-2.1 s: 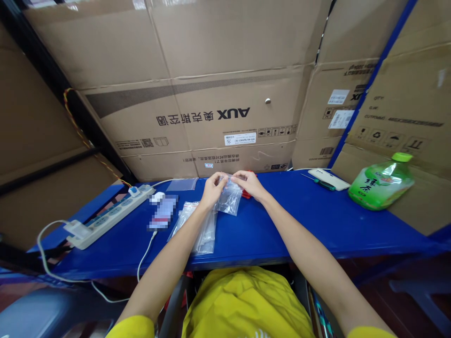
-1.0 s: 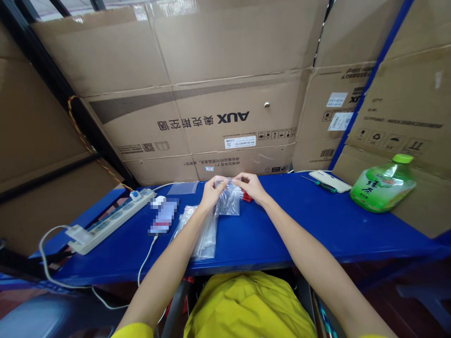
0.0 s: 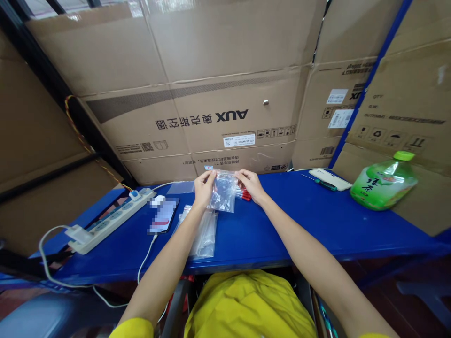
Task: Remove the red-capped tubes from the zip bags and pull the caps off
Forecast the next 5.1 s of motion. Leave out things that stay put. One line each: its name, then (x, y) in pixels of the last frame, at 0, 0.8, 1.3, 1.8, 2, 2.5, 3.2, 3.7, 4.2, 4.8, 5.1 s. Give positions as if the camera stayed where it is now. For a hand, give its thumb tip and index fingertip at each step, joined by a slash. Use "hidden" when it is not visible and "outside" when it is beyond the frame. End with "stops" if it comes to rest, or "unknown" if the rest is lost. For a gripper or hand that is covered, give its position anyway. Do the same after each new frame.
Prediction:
clear zip bag: (223, 192) (186, 230) stops
left hand: (217, 170)/(218, 175) (195, 184)/(192, 179) (221, 176)/(222, 181) (224, 175)/(227, 179) (221, 173)/(226, 175) (209, 169)/(223, 167) (235, 180)/(238, 177) (236, 181)/(236, 187) (239, 179)/(239, 187) (242, 178)/(242, 186) (243, 178)/(243, 187)
right hand: (234, 173)/(235, 181) (228, 180)/(224, 188) (235, 176)/(231, 183) (245, 176)/(246, 165) (241, 182)/(241, 173) (245, 179)/(243, 177) (238, 177)/(235, 176) (238, 173)/(240, 179) (243, 169)/(243, 175) (248, 166)/(247, 172) (249, 166)/(248, 172)

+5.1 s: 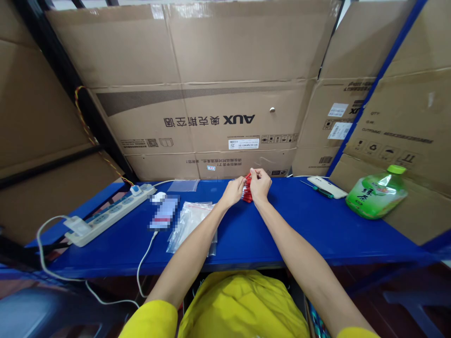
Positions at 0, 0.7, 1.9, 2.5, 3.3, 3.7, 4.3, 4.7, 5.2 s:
red-capped tube: hidden (243, 178) (228, 171) (214, 197) stops
left hand: (246, 179)/(245, 188) (243, 176)/(242, 186) (233, 171)/(233, 174) (242, 178)/(240, 179) (246, 181)/(239, 194) (253, 180)/(244, 194) (254, 176)/(246, 192) stops
right hand: (253, 168)/(251, 174) (247, 172)/(244, 167) (239, 178)/(240, 183) (247, 172)/(247, 173) (241, 181)/(240, 185) (248, 177)/(248, 186) (253, 169)/(251, 184) (257, 168)/(251, 182) (258, 169)/(253, 182)

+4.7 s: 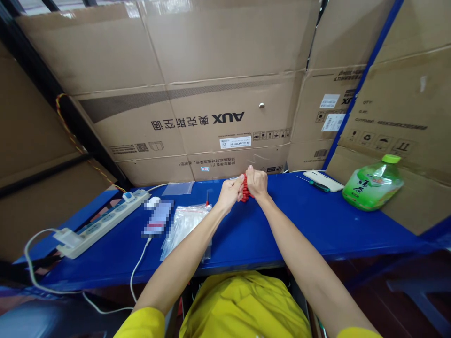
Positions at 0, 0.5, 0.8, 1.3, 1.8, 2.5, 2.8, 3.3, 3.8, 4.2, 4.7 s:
red-capped tube: (207, 199) (207, 199) (207, 199) (206, 198) (204, 197) (236, 205) (240, 203) stops
thin metal pin tool: hidden hidden hidden (241, 163) (230, 173) (229, 172) (228, 176) hidden hidden hidden hidden
left hand: (245, 174)/(239, 191) (245, 175)/(239, 192) (242, 176)/(241, 190) (229, 175)/(231, 179) (212, 189)/(206, 187) (237, 199)/(235, 202) (225, 186)/(226, 182) (232, 183)/(233, 180) (233, 185)/(233, 189) (234, 185)/(234, 188) (230, 181)/(234, 187)
right hand: (249, 167)/(245, 181) (250, 168)/(247, 181) (247, 169)/(244, 166) (241, 170)/(237, 174) (235, 179)/(232, 177) (237, 179)/(233, 177) (238, 182)/(235, 182) (236, 185)/(233, 182) (234, 185)/(234, 183) (236, 184)/(235, 184) (233, 184)/(230, 181)

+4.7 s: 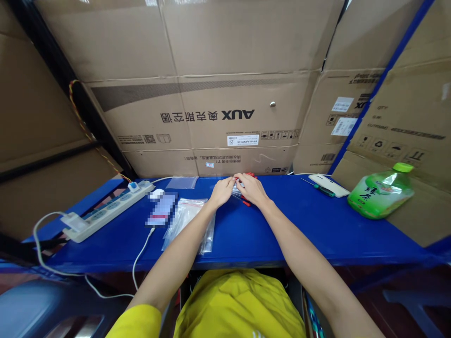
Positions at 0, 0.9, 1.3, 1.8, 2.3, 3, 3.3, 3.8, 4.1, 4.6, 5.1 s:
red-capped tube: (237, 180) (238, 181) (237, 180) (236, 176) (227, 167) (237, 179) (239, 181) stops
left hand: (235, 178)/(238, 184) (237, 180)/(236, 189) (239, 180)/(239, 188) (235, 177)/(236, 184) (229, 169)/(233, 169) (237, 182)/(240, 184) (238, 185)/(243, 189) (240, 184)/(244, 188) (240, 186)/(244, 188) (242, 183)/(246, 184) (241, 183)/(244, 187)
right hand: (238, 182)/(234, 178) (237, 182)/(237, 184) (238, 182)/(238, 185) (238, 180)/(238, 171) (232, 178)/(234, 188) (240, 173)/(241, 187) (240, 172)/(240, 187) (244, 169)/(248, 185) (244, 170)/(245, 186) (249, 167)/(249, 183) (244, 171)/(243, 185)

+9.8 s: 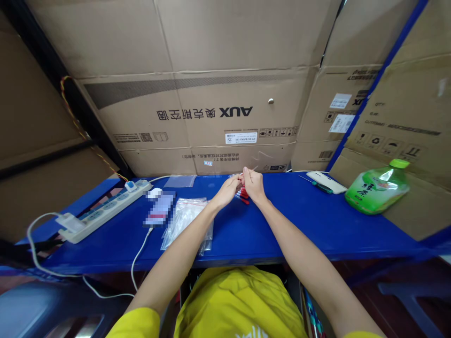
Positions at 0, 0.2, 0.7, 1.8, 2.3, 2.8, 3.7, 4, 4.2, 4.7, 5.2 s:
thin metal pin tool: hidden hidden (250, 169) (250, 167) (255, 165) (259, 166) (267, 169) (263, 165) (259, 166) (253, 168) (247, 169)
right hand: (245, 168)/(244, 183) (246, 167)/(247, 183) (242, 169)/(244, 185) (242, 168)/(240, 181) (248, 162)/(250, 178) (245, 162)/(250, 178) (262, 165)/(251, 176) (256, 164)/(252, 178) (249, 166)/(248, 179) (240, 170)/(243, 183) (239, 171)/(238, 184)

